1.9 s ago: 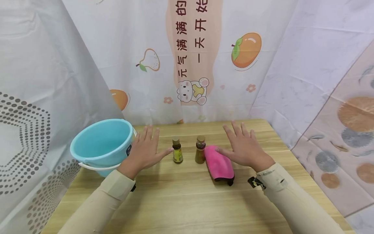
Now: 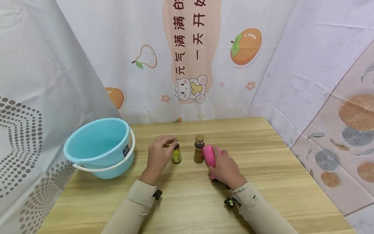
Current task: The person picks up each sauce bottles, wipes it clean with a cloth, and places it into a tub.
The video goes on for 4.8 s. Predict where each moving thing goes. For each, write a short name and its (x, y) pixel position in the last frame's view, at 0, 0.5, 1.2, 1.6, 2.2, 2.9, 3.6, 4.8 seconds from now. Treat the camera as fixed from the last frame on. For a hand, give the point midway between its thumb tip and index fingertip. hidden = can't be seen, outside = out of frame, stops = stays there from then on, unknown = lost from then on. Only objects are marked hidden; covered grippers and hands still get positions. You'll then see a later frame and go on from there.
small sauce bottle with yellow label: (176, 152) (177, 153) (178, 153) (183, 155) (187, 157) stops
pink cloth: (211, 161) (214, 168) (205, 165) (203, 159) (202, 162) (201, 164) (202, 160) (203, 157)
brown sauce bottle with gold cap: (199, 150) (199, 150) (198, 145) (197, 140) stops
left hand: (175, 141) (175, 142) (177, 141) (183, 144) (189, 146) stops
right hand: (211, 157) (212, 165) (204, 160) (203, 153) (200, 153) (198, 158) (201, 161) (197, 160)

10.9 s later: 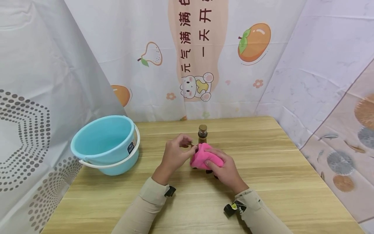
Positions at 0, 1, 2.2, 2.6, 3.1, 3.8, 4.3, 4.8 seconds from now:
pink cloth: (206, 157) (205, 161) (206, 162) (206, 158) (206, 158) (206, 164) stops

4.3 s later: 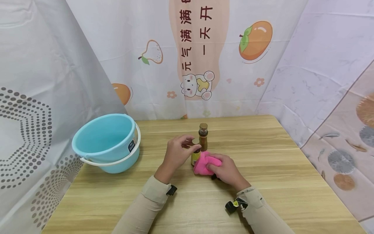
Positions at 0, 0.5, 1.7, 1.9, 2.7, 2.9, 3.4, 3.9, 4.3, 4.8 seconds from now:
pink cloth: (206, 164) (206, 164) (207, 159) (207, 160) (206, 163) (208, 162) (214, 155) (212, 152) (211, 154) (211, 156)
right hand: (205, 162) (205, 161) (206, 157) (206, 158) (205, 165) (208, 162) (214, 153) (209, 151) (206, 155) (206, 157)

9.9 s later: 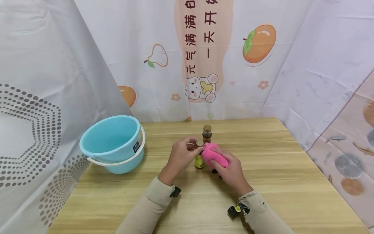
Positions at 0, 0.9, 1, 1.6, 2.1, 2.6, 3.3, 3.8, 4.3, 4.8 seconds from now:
pink cloth: (214, 155) (213, 161) (213, 162) (213, 163) (214, 159) (215, 153) (213, 157) (214, 158) (212, 162) (212, 163)

